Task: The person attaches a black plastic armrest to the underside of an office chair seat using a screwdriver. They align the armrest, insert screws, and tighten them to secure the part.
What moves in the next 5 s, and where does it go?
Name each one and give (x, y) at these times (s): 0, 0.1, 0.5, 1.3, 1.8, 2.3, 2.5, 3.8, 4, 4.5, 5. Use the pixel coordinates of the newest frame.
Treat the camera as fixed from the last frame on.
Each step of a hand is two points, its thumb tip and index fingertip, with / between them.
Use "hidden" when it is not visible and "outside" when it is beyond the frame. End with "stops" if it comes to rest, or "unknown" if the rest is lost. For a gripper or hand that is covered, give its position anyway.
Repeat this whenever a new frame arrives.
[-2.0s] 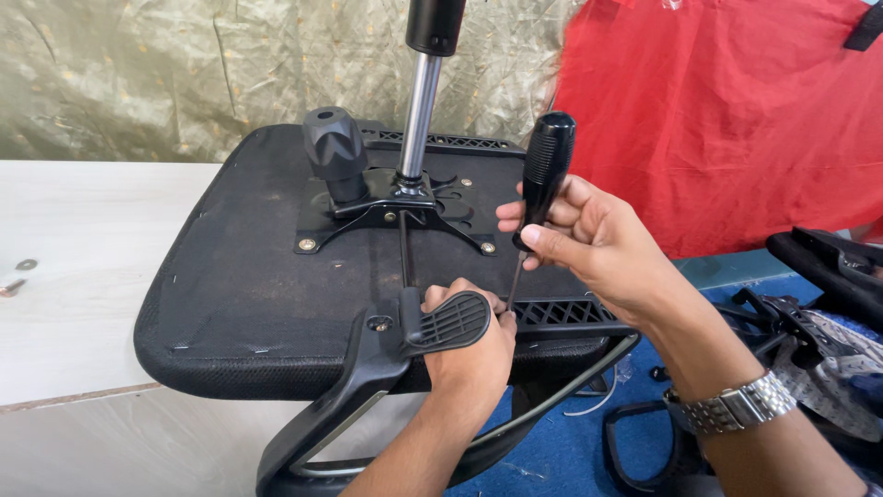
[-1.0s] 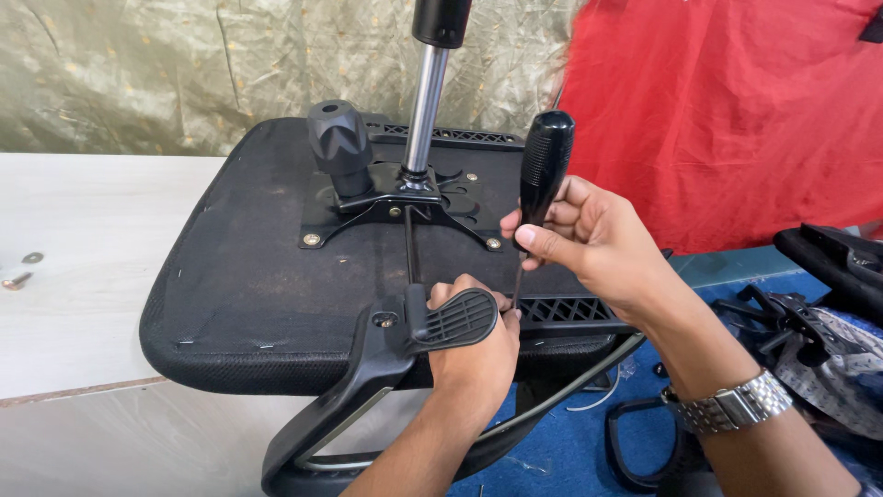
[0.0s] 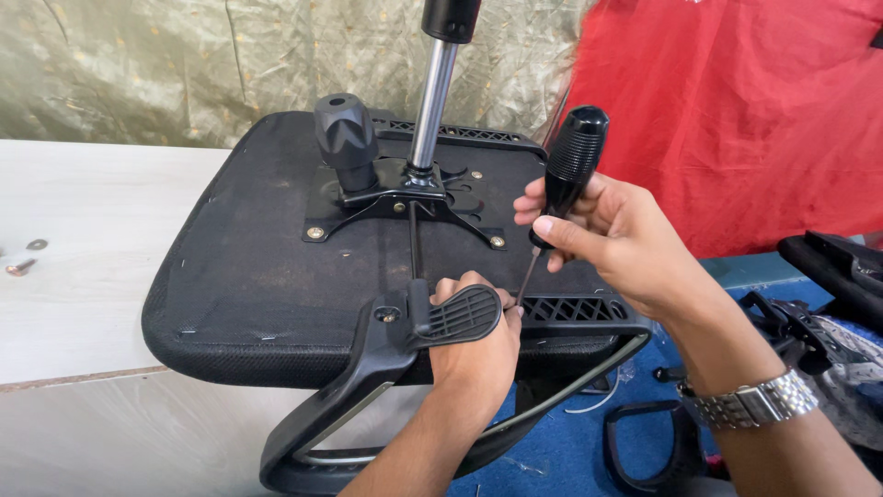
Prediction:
black-handled screwdriver: (561, 189) (561, 190) (554, 190) (561, 192) (571, 192) (572, 191) (573, 194) (577, 196) (584, 196) (574, 197) (563, 197)
right hand: (536, 225)/(529, 188) (537, 225)/(534, 195) (531, 226)/(526, 195) (545, 227)/(534, 194) (549, 224)/(542, 195) (547, 223)/(548, 195) (542, 227)/(544, 192) (538, 232)/(544, 207) (566, 228)/(553, 193) (548, 225)/(553, 192) (533, 235)/(541, 194)

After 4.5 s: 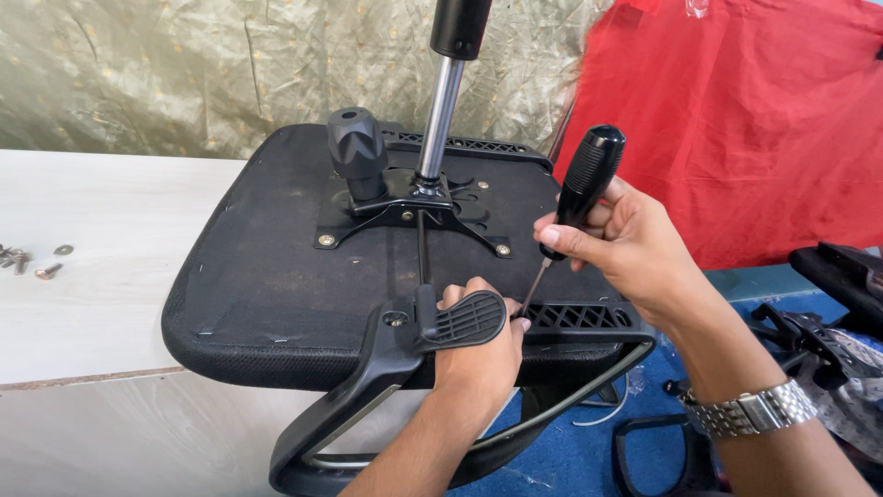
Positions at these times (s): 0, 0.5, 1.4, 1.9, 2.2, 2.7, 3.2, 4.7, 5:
right hand: (549, 231)/(554, 200) (534, 241)/(542, 201) (541, 240)/(547, 209) (533, 236)/(546, 209) (548, 228)/(544, 192) (585, 165)/(558, 181) (573, 205)/(566, 172) (545, 242)/(543, 214) (551, 242)/(539, 216)

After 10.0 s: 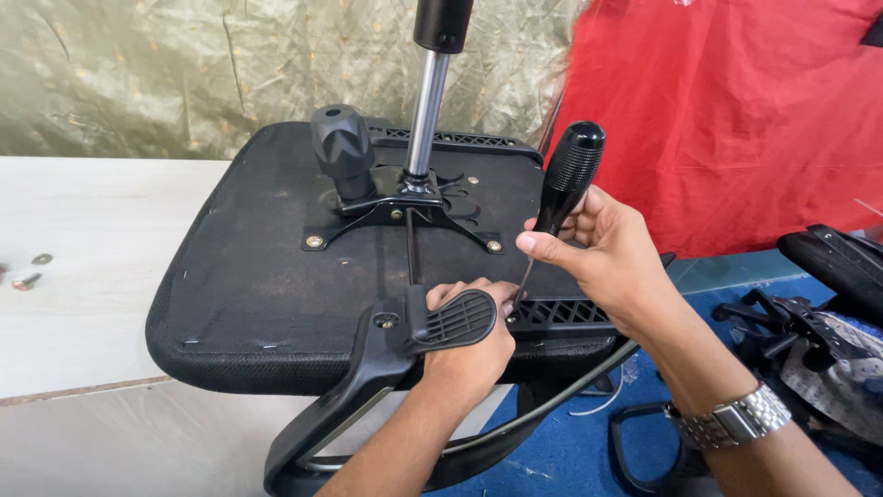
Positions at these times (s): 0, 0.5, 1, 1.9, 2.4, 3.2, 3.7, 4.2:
left hand: (503, 305)/(516, 300) (512, 301)/(515, 305) (508, 305)/(513, 304) (523, 303)/(517, 303) (518, 303)/(517, 306) (520, 297)/(520, 300) (529, 304)/(521, 306) (526, 302)/(521, 300)
right hand: (527, 241)/(537, 213) (539, 234)/(532, 210) (532, 237)/(518, 204) (532, 236)/(529, 212) (541, 243)/(524, 222) (545, 241)/(535, 216) (527, 256)/(531, 220) (529, 247)/(536, 224)

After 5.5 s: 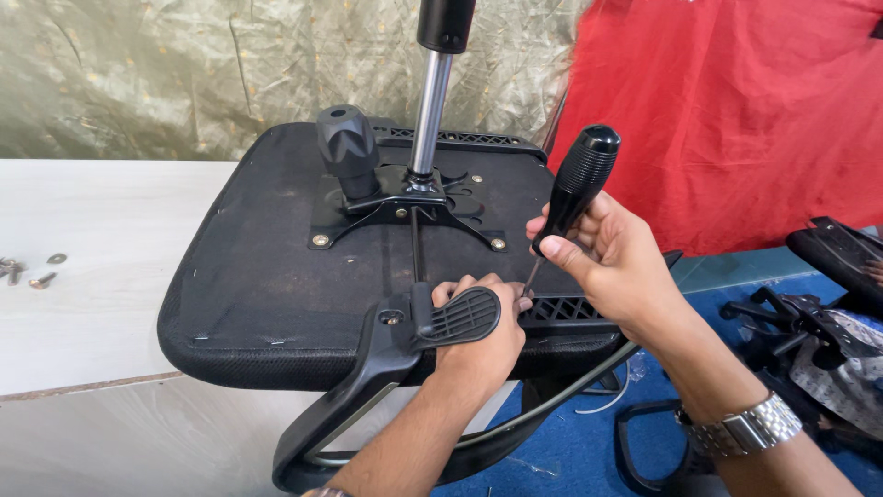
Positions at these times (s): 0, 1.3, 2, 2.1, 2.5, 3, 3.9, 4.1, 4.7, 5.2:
black-handled screwdriver: (567, 203) (565, 195) (543, 211) (536, 215) (558, 207) (565, 209) (562, 209) (570, 205) (580, 213) (577, 208)
left hand: (514, 309)/(524, 304) (522, 303)/(523, 303) (530, 306)/(524, 305) (529, 306)/(525, 308) (530, 310)/(526, 302) (523, 310)/(522, 309) (537, 310)/(529, 302) (539, 307)/(527, 303) (533, 307)/(530, 304) (543, 309)/(532, 300)
right hand: (543, 246)/(546, 210) (550, 236)/(537, 203) (522, 247)/(519, 221) (513, 252)/(514, 229) (533, 246)/(527, 225) (539, 241)/(532, 214) (537, 251)/(537, 223) (537, 242)/(545, 217) (537, 252)/(544, 232) (543, 248)/(544, 224)

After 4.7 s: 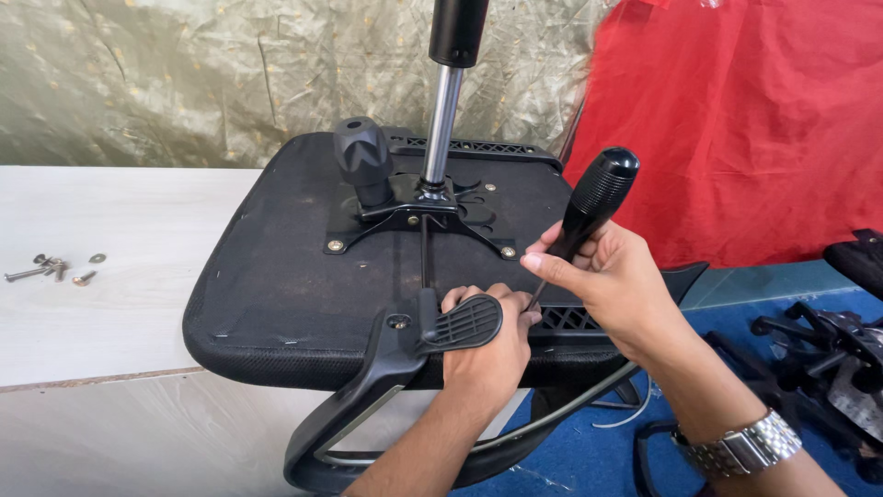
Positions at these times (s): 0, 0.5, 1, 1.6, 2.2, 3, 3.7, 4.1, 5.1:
black-handled screwdriver: (579, 224) (576, 219) (584, 222) (592, 220) (574, 220) (575, 218) (570, 210) (564, 209) (635, 249)
left hand: (534, 315)/(532, 312) (544, 317)/(533, 307) (545, 315)/(534, 314) (548, 318)/(535, 313) (547, 313)/(529, 310) (542, 307)/(531, 309) (541, 304)/(535, 306) (532, 301)/(534, 302) (549, 346)/(512, 322)
right hand: (537, 261)/(545, 241) (542, 257)/(544, 234) (557, 251)/(562, 221) (566, 249)/(564, 224) (550, 252)/(547, 222) (548, 254)/(541, 218) (547, 251)/(539, 224) (529, 254)/(548, 229) (634, 238)/(638, 238)

